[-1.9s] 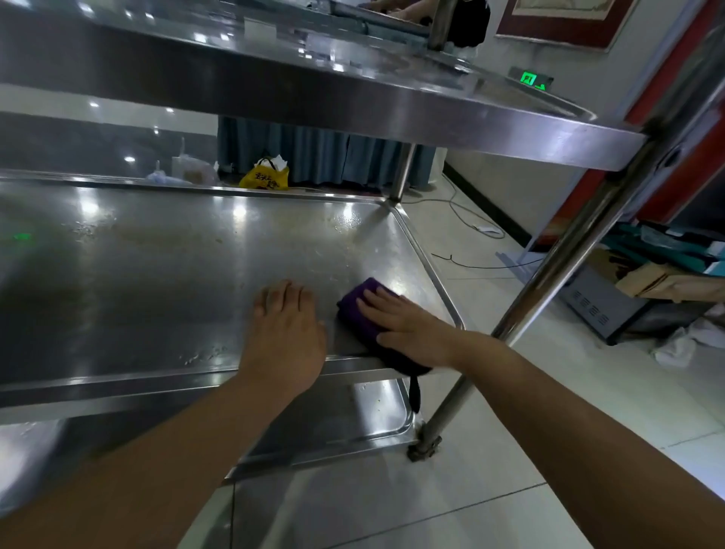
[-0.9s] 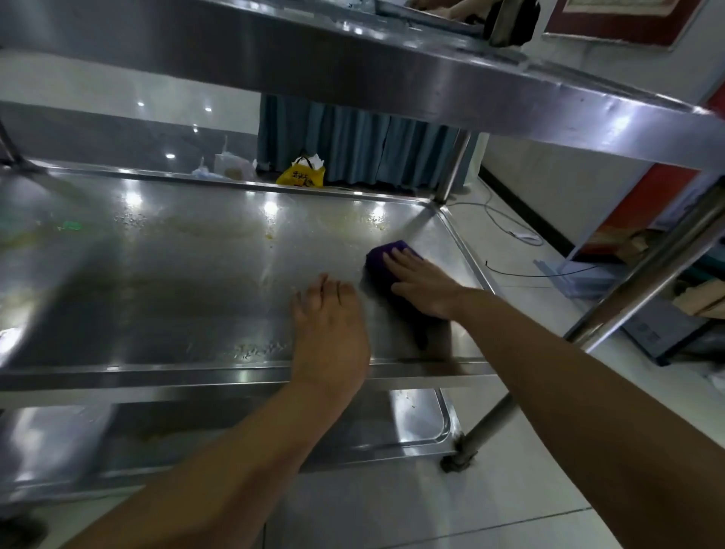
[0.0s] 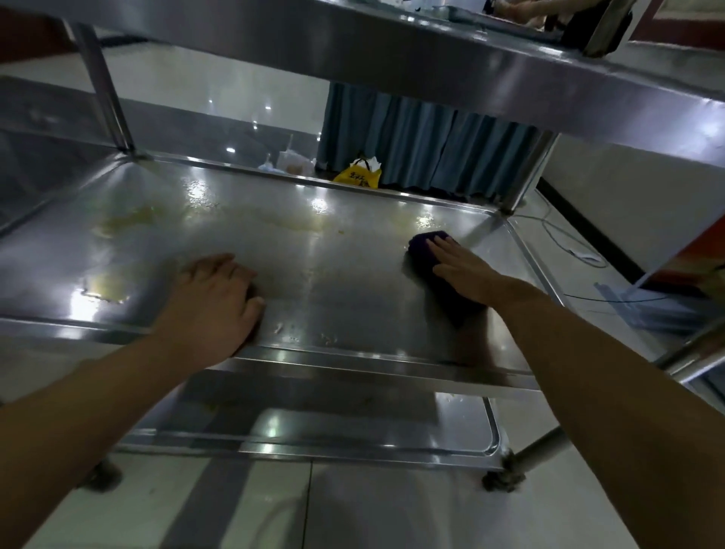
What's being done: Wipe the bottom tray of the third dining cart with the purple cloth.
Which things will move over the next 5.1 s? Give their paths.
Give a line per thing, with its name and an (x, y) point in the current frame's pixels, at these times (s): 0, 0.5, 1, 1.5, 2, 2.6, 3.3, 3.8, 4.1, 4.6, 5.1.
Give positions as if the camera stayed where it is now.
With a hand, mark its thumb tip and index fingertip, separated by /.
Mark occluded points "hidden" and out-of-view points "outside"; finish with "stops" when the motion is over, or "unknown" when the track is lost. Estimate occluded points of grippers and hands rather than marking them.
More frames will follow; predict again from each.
purple cloth: (439, 272) (378, 293) (335, 323) (379, 245) (291, 297) (273, 272) (211, 276) (151, 296) (225, 234) (149, 256) (64, 293)
left hand: (260, 299)/(244, 292) (249, 297)/(235, 294) (247, 300)/(231, 289) (248, 292)/(239, 273) (224, 294)/(222, 256) (85, 277)/(90, 254) (70, 280)/(84, 255) (8, 268)/(33, 232) outside/(36, 222) outside/(27, 230) outside/(3, 227)
right hand: (436, 271)/(426, 253) (368, 296)/(361, 262) (331, 330)/(307, 295) (375, 253)/(368, 242) (285, 301)/(266, 264) (273, 275)/(259, 245) (206, 274)/(198, 240) (150, 300)/(132, 267) (218, 233)/(214, 209) (137, 257)/(134, 222) (60, 299)/(38, 266)

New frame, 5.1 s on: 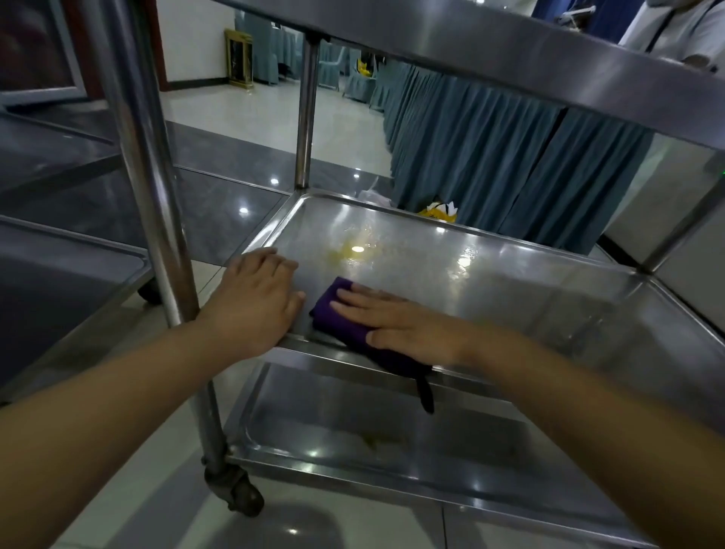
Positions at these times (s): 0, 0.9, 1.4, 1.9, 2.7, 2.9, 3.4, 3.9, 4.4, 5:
purple cloth: (360, 326) (330, 289) (317, 308) (336, 245) (269, 300) (286, 254) (338, 258) (505, 298) (457, 298) (278, 283)
left hand: (303, 291)/(295, 261) (264, 306)/(278, 263) (228, 374)/(250, 333) (231, 348)/(248, 321) (249, 353)/(249, 323) (257, 362)/(249, 324) (261, 357)/(257, 331) (265, 352)/(260, 330) (261, 351)/(257, 333) (254, 358)/(251, 330)
right hand: (364, 332)/(333, 299) (326, 293)/(310, 259) (316, 314)/(290, 283) (327, 244)/(325, 238) (266, 304)/(238, 276) (281, 249)/(273, 242) (330, 253)/(333, 233) (499, 298)/(495, 288) (444, 288)/(453, 268) (260, 283)/(264, 248)

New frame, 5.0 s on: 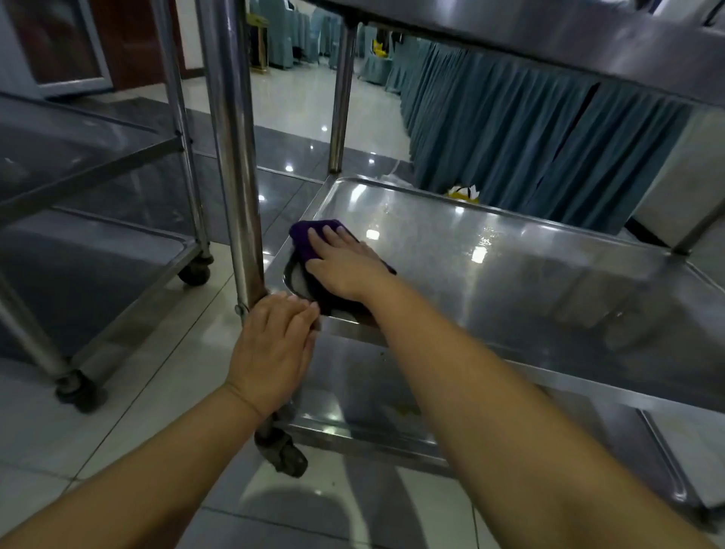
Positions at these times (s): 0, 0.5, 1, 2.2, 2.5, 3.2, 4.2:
purple cloth: (326, 260) (488, 291) (508, 314) (502, 347) (624, 370) (678, 354) outside
left hand: (313, 326)/(310, 300) (319, 328)/(313, 304) (315, 327)/(316, 307) (460, 322)/(455, 296) (566, 314)/(553, 280) (539, 321)/(532, 315) (604, 351)/(556, 327)
right hand: (311, 260)/(312, 228) (476, 288)/(478, 261) (486, 311)/(491, 287) (497, 352)/(479, 311) (624, 378)/(600, 337) (674, 360)/(651, 321) outside

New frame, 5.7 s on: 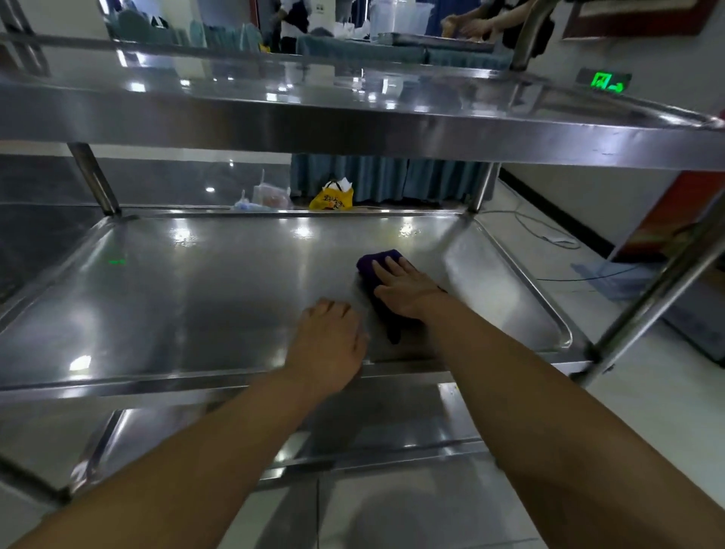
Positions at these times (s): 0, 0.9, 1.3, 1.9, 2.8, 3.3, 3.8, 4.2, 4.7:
purple cloth: (385, 283) (484, 295) (425, 323) (529, 334) (514, 350) (524, 349) (360, 358) (186, 371) outside
left hand: (366, 329)/(355, 327) (374, 340)/(358, 327) (372, 338)/(359, 332) (371, 338)/(355, 335) (365, 345)/(354, 338) (359, 338)/(350, 338) (264, 366)/(285, 341) outside/(10, 423) outside
right hand: (377, 288)/(374, 263) (470, 295)/(472, 268) (414, 336)/(410, 297) (520, 339)/(520, 306) (508, 393)/(512, 343) (511, 384)/(523, 340) (351, 398)/(348, 349) (188, 410)/(172, 359) (5, 419)/outside

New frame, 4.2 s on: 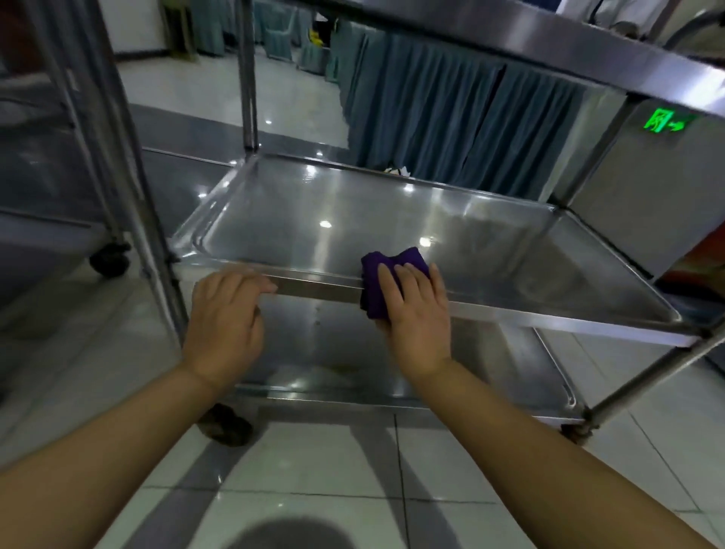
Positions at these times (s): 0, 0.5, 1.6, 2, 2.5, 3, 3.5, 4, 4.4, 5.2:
purple cloth: (392, 281) (248, 257) (373, 236) (669, 181) hidden outside outside outside outside outside
left hand: (253, 309)/(269, 291) (124, 320)/(149, 306) (295, 237)/(301, 223) (649, 166)/(607, 204) unknown
right hand: (382, 315)/(389, 267) (243, 293)/(237, 241) (352, 247)/(375, 217) (650, 206)/(674, 147) unknown

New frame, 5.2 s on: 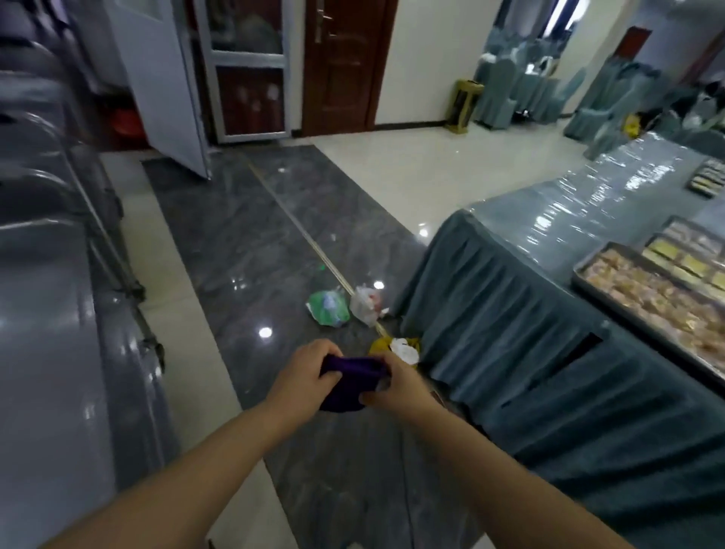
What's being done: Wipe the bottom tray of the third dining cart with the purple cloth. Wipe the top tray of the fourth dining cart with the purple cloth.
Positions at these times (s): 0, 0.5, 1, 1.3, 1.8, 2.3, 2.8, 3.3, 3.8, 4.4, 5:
purple cloth: (351, 381) (274, 295) (187, 223) (156, 227) (164, 257) (95, 288) (92, 306) (54, 315) (100, 334) (51, 335) (98, 385)
left hand: (335, 373)/(343, 366) (266, 294)/(260, 280) (173, 213)/(171, 205) (134, 222)/(130, 217) (154, 276)/(152, 273) (92, 313)/(73, 312) (106, 345)/(85, 363) (104, 350)/(82, 359) (110, 350)/(90, 360) (105, 383)/(83, 399) (110, 396)/(83, 407)
right hand: (358, 403)/(363, 365) (279, 294)/(277, 289) (207, 237)/(199, 228) (177, 226)/(173, 224) (164, 247)/(162, 240) (120, 286)/(109, 281) (100, 313)/(78, 317) (63, 329)/(43, 336) (115, 333)/(102, 346) (63, 339)/(28, 341) (112, 382)/(80, 397)

